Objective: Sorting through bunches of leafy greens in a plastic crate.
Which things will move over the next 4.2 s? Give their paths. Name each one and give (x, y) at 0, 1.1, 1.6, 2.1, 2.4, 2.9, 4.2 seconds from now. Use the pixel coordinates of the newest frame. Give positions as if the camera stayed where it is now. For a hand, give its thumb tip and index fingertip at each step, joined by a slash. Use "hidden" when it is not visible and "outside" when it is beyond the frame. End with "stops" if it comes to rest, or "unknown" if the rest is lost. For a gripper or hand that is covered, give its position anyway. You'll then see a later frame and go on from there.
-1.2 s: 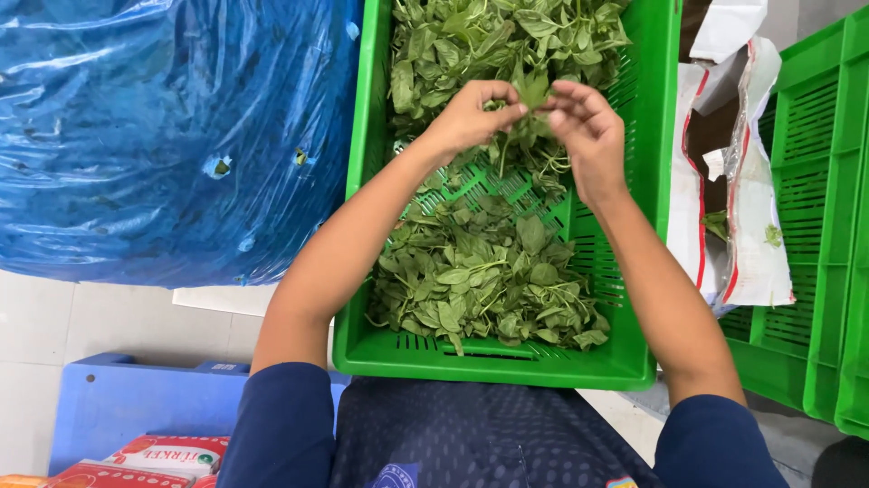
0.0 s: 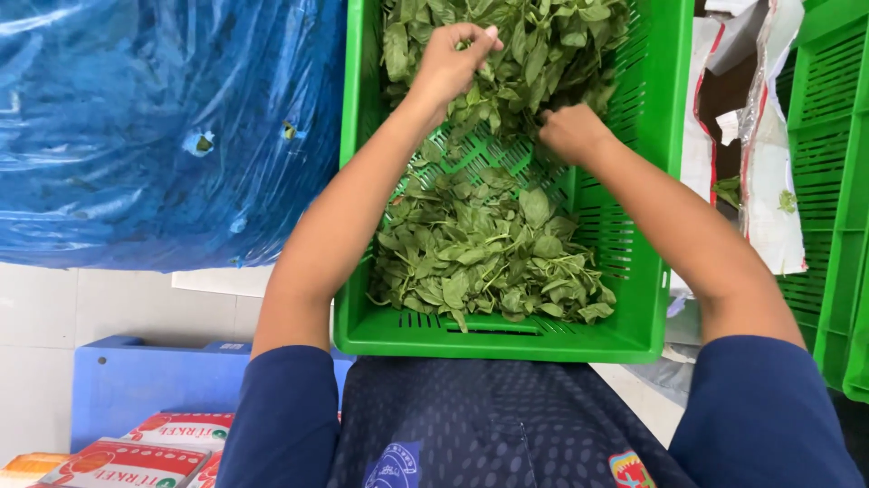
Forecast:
bunch of leafy green stems: (540, 114) (563, 119) (565, 118) (541, 117) (543, 108) (553, 168) (544, 115)
left hand: (494, 30)/(500, 49) (552, 135)/(540, 115) (550, 120)/(545, 127) (529, 92)/(522, 110) (509, 51)/(505, 41) (535, 131)/(522, 138) (517, 127)/(507, 140)
right hand: (556, 133)/(553, 131) (580, 68)/(567, 81) (577, 88)/(577, 81) (537, 115)/(537, 83) (540, 99)/(538, 88) (545, 140)/(531, 139) (556, 72)/(552, 76)

